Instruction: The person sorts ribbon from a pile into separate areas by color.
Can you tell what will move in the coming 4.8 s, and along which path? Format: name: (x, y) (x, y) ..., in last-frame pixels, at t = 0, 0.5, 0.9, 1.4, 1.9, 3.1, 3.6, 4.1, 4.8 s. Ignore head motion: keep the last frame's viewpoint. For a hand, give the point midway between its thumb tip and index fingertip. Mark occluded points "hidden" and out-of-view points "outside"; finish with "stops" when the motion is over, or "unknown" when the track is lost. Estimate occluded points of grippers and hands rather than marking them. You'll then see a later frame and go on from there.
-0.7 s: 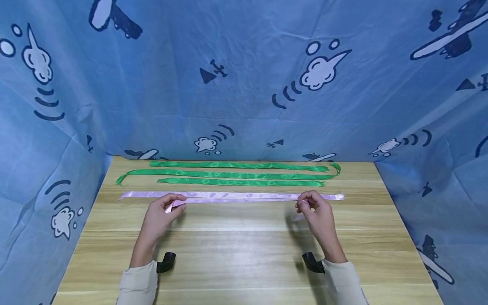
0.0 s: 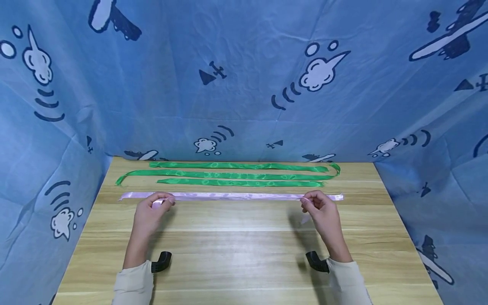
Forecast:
left hand: (183, 198) (168, 192) (156, 194) (146, 196) (144, 197) (154, 201) (158, 200) stops
right hand: (310, 199) (317, 199) (326, 198) (337, 198) (341, 197) (332, 207) stops

